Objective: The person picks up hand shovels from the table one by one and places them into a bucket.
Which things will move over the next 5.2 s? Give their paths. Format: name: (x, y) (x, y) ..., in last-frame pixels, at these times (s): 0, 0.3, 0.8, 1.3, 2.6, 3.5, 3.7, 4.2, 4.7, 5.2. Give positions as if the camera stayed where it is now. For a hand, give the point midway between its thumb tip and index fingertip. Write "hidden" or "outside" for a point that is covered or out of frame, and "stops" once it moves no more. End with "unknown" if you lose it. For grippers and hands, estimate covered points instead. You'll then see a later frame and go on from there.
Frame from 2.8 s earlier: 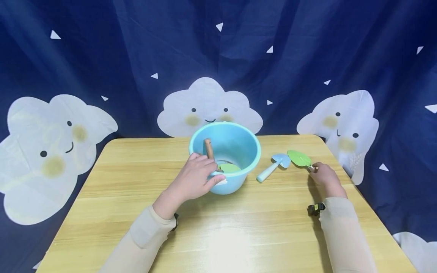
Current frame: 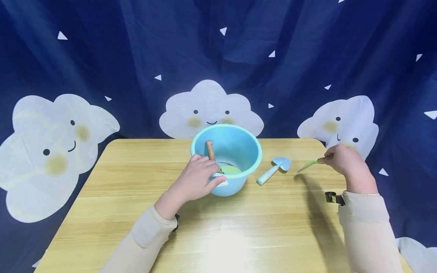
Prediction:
green hand shovel with wooden handle: (315, 162) (318, 159) (319, 146) (313, 137) (263, 136) (242, 158) (241, 162) (240, 164) stops
right hand: (322, 163) (326, 160) (327, 147) (323, 138) (271, 136) (247, 156) (246, 160) (244, 163) stops

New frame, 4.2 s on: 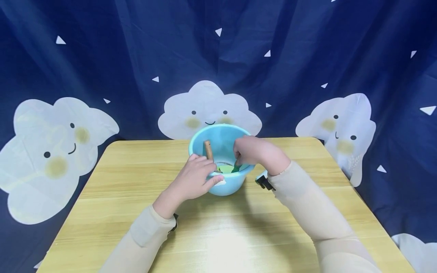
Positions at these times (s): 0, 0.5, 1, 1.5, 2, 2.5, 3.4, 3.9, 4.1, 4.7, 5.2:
right hand: (240, 162) (240, 162) (238, 163) (238, 161) (239, 159) (239, 160) (235, 155) stops

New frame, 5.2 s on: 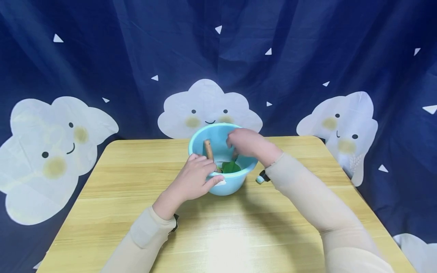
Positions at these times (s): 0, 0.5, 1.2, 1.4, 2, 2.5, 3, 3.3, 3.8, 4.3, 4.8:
light blue hand shovel: (261, 179) (261, 179) (261, 179) (261, 179) (261, 179) (261, 179) (270, 165) stops
right hand: (233, 155) (250, 142) (268, 158) (268, 162) (266, 171) (262, 176) (260, 179) (264, 182) (265, 183) (259, 184) (257, 184)

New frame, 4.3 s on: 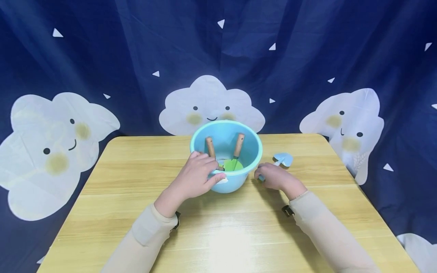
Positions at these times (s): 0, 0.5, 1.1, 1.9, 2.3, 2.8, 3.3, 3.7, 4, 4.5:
light blue hand shovel: (276, 165) (276, 165) (276, 164) (275, 165) (274, 165) (274, 167) (268, 172) (271, 170) (273, 169) (276, 169)
right hand: (261, 183) (259, 183) (260, 179) (261, 177) (258, 177) (261, 179) (265, 178) (267, 174) (268, 172) (271, 167)

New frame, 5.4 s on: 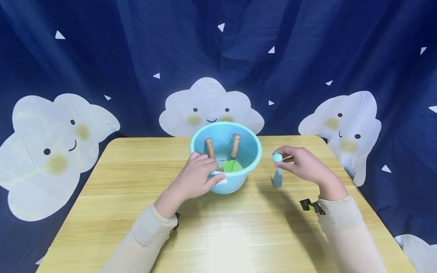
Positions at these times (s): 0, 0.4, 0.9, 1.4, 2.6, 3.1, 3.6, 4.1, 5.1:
light blue hand shovel: (279, 170) (278, 170) (278, 168) (281, 166) (301, 141) (304, 129) (288, 122) (260, 130) (235, 143)
right hand: (275, 162) (274, 160) (274, 156) (281, 153) (305, 122) (311, 106) (295, 100) (261, 106) (232, 122)

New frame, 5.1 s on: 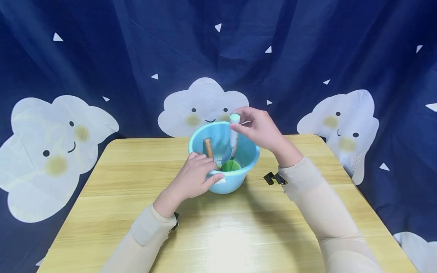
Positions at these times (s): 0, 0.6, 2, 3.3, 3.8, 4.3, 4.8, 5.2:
light blue hand shovel: (232, 143) (227, 147) (225, 150) (222, 151) (223, 153) (225, 151) stops
right hand: (230, 122) (223, 129) (220, 136) (218, 140) (220, 144) (227, 142) (227, 139) (227, 137)

